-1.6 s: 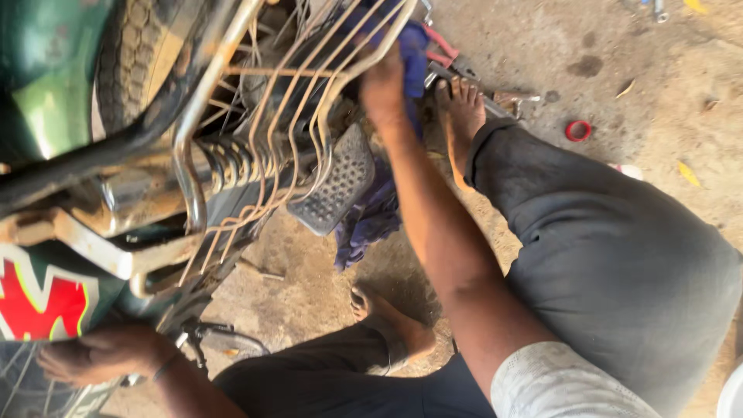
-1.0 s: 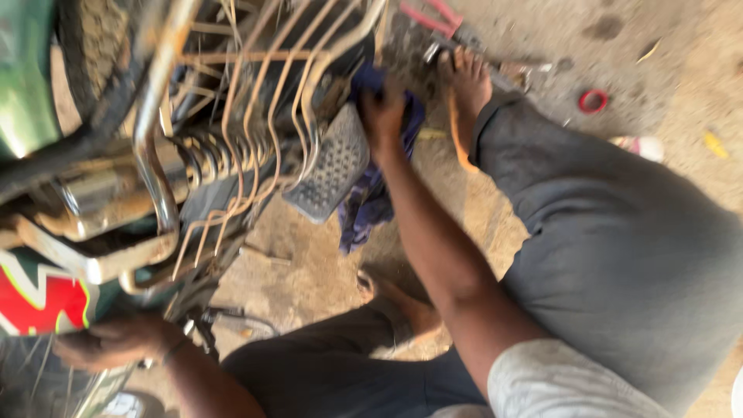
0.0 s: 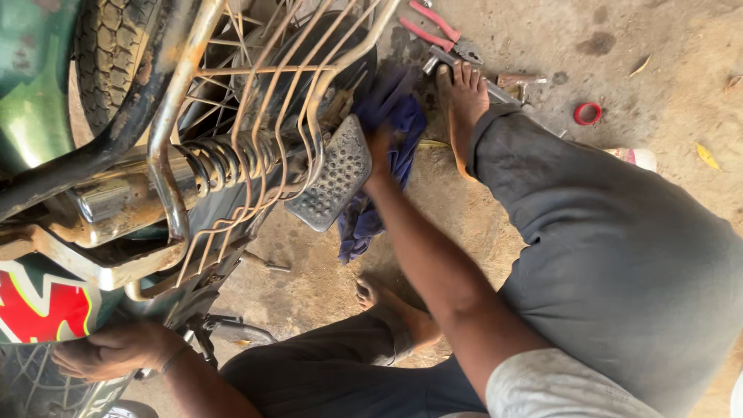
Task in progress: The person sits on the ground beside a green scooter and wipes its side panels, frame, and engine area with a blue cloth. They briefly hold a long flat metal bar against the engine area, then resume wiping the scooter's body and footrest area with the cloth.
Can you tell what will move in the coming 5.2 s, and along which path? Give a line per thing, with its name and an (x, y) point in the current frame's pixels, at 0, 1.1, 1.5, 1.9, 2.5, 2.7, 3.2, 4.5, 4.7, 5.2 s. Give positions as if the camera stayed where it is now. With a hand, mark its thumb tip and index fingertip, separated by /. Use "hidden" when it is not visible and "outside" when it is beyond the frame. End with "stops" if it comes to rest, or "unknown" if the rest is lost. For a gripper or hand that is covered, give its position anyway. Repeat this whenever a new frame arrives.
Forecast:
blue cloth: (385, 163) (379, 145) (378, 146) (377, 166) (375, 165) (378, 167) (377, 156) (365, 107) (370, 98) (362, 93)
left hand: (82, 335)/(72, 325) (81, 333)/(66, 325) (87, 322)/(90, 315) (103, 316)/(98, 310) (95, 318)/(91, 310) (95, 321)/(93, 310) (90, 320)/(88, 312) (90, 314)/(94, 307) (90, 316)/(91, 306) (96, 318)/(93, 307)
right hand: (360, 105)/(355, 92) (368, 56)/(372, 43) (368, 70)/(380, 47) (335, 106)/(328, 65) (339, 100)/(329, 51) (342, 102)/(328, 52) (358, 82)/(357, 29) (277, 166)/(266, 54) (279, 159)/(287, 55) (275, 171)/(280, 101)

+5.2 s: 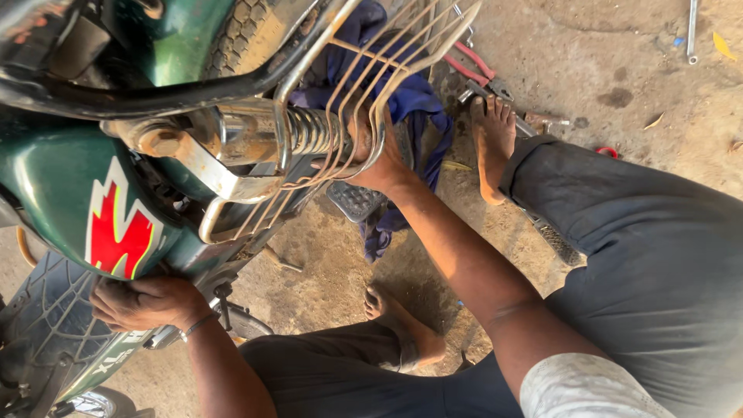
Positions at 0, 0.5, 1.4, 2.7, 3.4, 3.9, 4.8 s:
blue cloth: (409, 110) (415, 122) (414, 98) (444, 118) (421, 155) (429, 144) (421, 144)
left hand: (124, 279)/(117, 272) (119, 278)/(115, 277) (125, 276)/(124, 273) (122, 281)/(119, 282) (113, 287)/(106, 287) (121, 286)/(108, 286) (140, 261)/(130, 253)
right hand: (317, 169)/(335, 106) (323, 155)/(345, 87) (359, 116)/(363, 60) (408, 73)/(423, 51) (426, 61)/(438, 40) (409, 111)/(410, 84) (452, 71)/(457, 66)

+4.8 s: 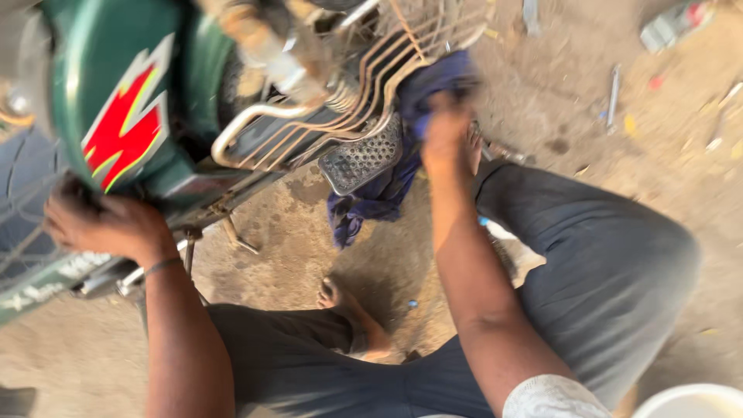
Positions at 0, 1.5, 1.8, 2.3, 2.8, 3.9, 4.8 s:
blue cloth: (401, 145) (329, 184) (350, 179) (341, 186) (366, 186) (374, 133) (361, 119)
left hand: (94, 190)/(84, 179) (132, 181)/(79, 160) (135, 181)/(84, 162) (133, 180)/(82, 158) (139, 192)/(89, 173) (144, 195)/(84, 177) (140, 188)/(79, 169)
right hand: (440, 87)/(443, 85) (286, 235)/(269, 208) (324, 173)/(335, 141) (353, 193)/(340, 182) (405, 113)/(405, 103) (257, 155)/(333, 81) (353, 106)/(352, 85)

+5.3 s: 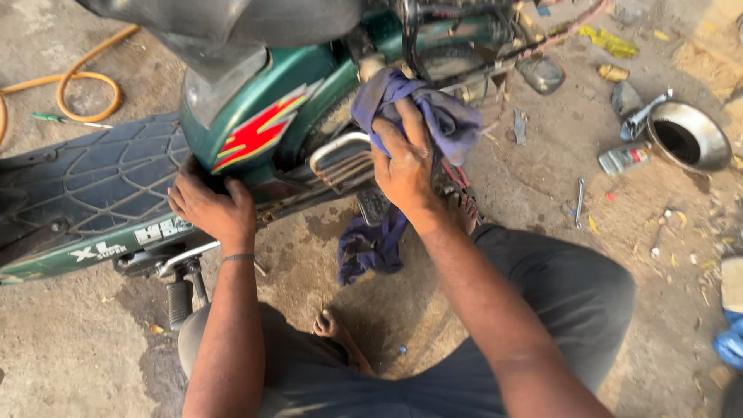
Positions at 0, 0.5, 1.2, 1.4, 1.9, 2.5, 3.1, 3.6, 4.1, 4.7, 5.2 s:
blue cloth: (406, 139) (408, 218) (376, 245) (354, 234) (404, 227) (405, 221) (401, 213) (396, 218) (390, 220) (395, 218) (399, 199)
left hand: (232, 181)/(193, 155) (371, 240)/(370, 214) (373, 220)/(373, 218) (346, 204)/(345, 191) (343, 215)/(349, 213) (337, 202)/(341, 193) (339, 205)/(348, 193) (344, 203)/(346, 192) (340, 204)/(343, 193) (340, 204)/(344, 191) (331, 214)/(338, 196)
right hand: (370, 136)/(372, 119) (436, 214)/(439, 195) (364, 294)/(361, 263) (387, 268)/(392, 262) (418, 192)/(429, 181) (359, 200)/(404, 163) (362, 204)/(403, 165) (363, 203)/(406, 164) (362, 209)/(393, 170) (375, 186)/(412, 153) (398, 168)/(407, 151)

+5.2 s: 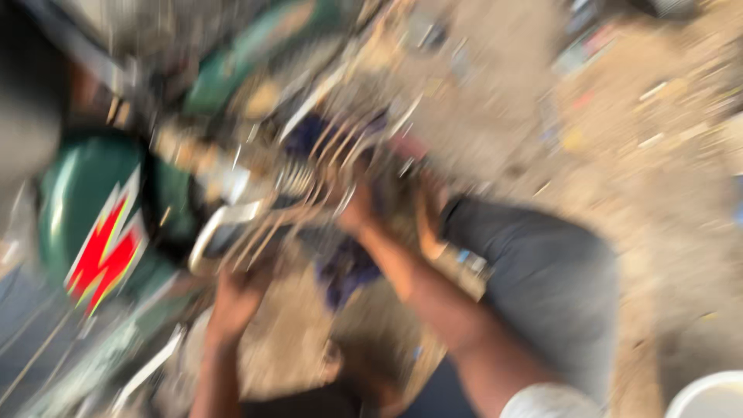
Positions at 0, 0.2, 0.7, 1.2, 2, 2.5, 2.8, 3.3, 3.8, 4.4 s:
blue cloth: (342, 215) (352, 205) (351, 222) (352, 199) (359, 217) (347, 247) (337, 250) (318, 260) (315, 265) (296, 264)
left hand: (271, 267)/(271, 244) (276, 261)/(273, 233) (278, 263)/(279, 239) (278, 265)/(272, 234) (275, 266)/(271, 237) (276, 262)/(277, 237) (277, 262)/(280, 243) (276, 264)/(272, 242) (278, 267)/(273, 253) (279, 304)/(261, 265)
right hand: (328, 182)/(330, 159) (333, 171)/(325, 143) (336, 161)/(332, 124) (342, 162)/(334, 148) (352, 161)/(358, 138) (339, 194)/(337, 172) (333, 235)/(331, 223) (314, 230)/(313, 218) (317, 231)/(320, 216) (296, 260)/(297, 228)

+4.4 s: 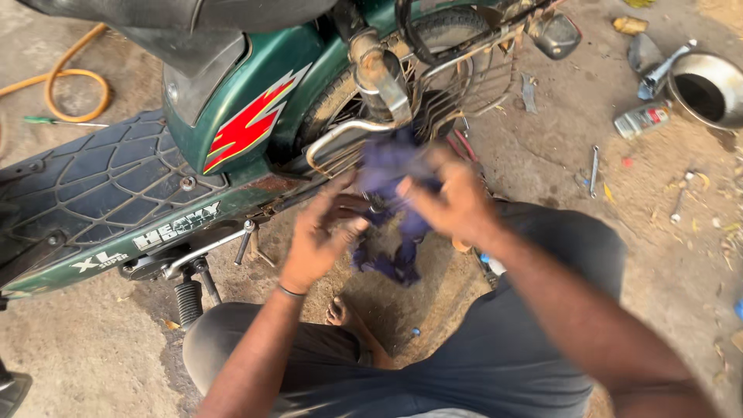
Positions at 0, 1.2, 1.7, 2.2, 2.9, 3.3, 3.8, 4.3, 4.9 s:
blue cloth: (392, 192) (375, 121) (375, 137) (316, 163) (299, 174) (343, 149) (360, 212) (349, 194) (361, 139)
long flat metal bar wrench: (491, 198) (491, 198) (491, 198) (491, 198) (476, 199) (499, 214) (627, 175) outside outside
left hand: (362, 222)/(357, 186) (343, 52)/(342, 11) (346, 62)/(305, 31) (270, 100)/(274, 90) (274, 138)/(266, 123) (325, 121)/(293, 89) (367, 110)/(352, 121) (404, 140)/(363, 99) (420, 116)/(353, 70)
right hand: (396, 187)/(402, 163) (507, 163)/(508, 141) (490, 168)/(485, 141) (349, 203)/(348, 185) (496, 234)/(505, 222) (514, 240)/(506, 234) (631, 152)/(642, 150) outside outside

